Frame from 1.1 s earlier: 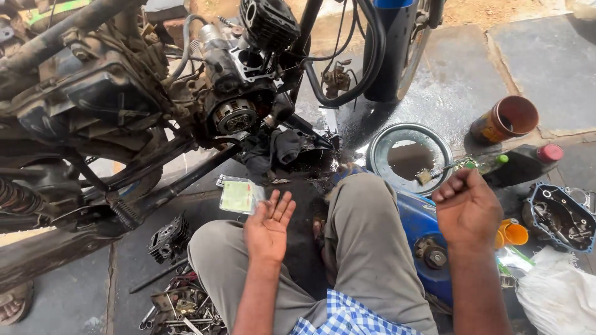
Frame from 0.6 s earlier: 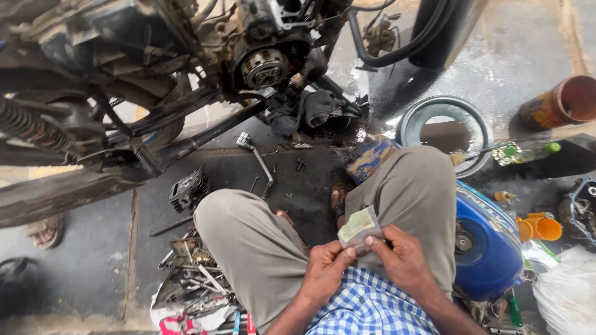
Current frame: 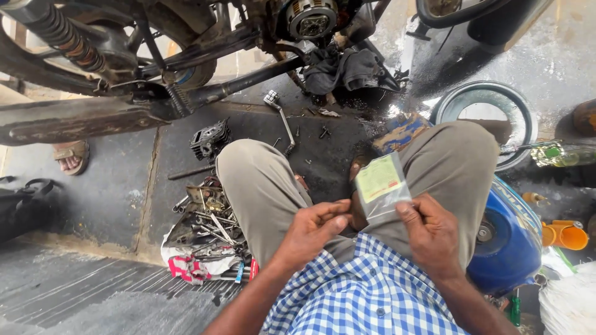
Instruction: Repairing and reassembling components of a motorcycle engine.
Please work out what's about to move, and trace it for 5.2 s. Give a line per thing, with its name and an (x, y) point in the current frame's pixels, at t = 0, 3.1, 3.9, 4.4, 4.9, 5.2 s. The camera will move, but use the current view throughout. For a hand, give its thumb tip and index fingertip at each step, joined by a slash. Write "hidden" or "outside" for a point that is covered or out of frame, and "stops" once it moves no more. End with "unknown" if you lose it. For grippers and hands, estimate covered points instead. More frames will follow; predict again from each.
red and yellow cardboard parts box: hidden hidden hidden (328, 263) (334, 271) (321, 227)
left hand: (343, 220)/(348, 208) (343, 216)/(346, 208) (349, 261)/(351, 259) (336, 270)/(337, 268) (320, 234)/(326, 235) (305, 200)/(315, 202)
right hand: (395, 206)/(394, 214) outside (419, 139)/(416, 127) (333, 100)/(326, 89) (313, 141)/(305, 134) (316, 106)/(313, 102)

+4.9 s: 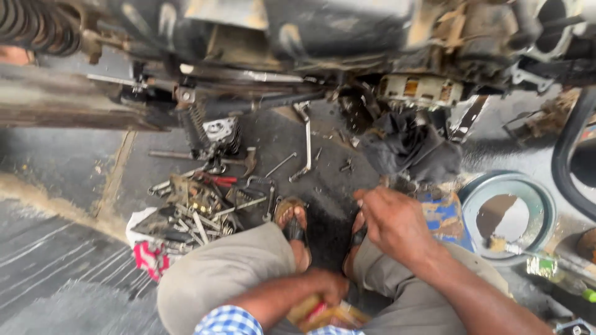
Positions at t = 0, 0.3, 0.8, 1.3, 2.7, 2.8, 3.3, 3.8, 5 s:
red and yellow cardboard parts box: (324, 314) (328, 271) (307, 167) (314, 193) outside outside (219, 169) (158, 312) outside
left hand: (319, 269)/(325, 270) (318, 237)/(327, 239) (273, 169)/(282, 164) (280, 181)/(283, 178) outside outside (227, 233)/(212, 198) (167, 318)/(178, 331) (364, 319)/(364, 289)
right hand: (366, 206)/(360, 196) (382, 165)/(379, 158) (356, 232)/(348, 235) (320, 290)/(321, 286) (340, 247)/(332, 246) (355, 242)/(348, 239) (358, 245)/(349, 244) (361, 252)/(355, 249) (387, 283)/(383, 269)

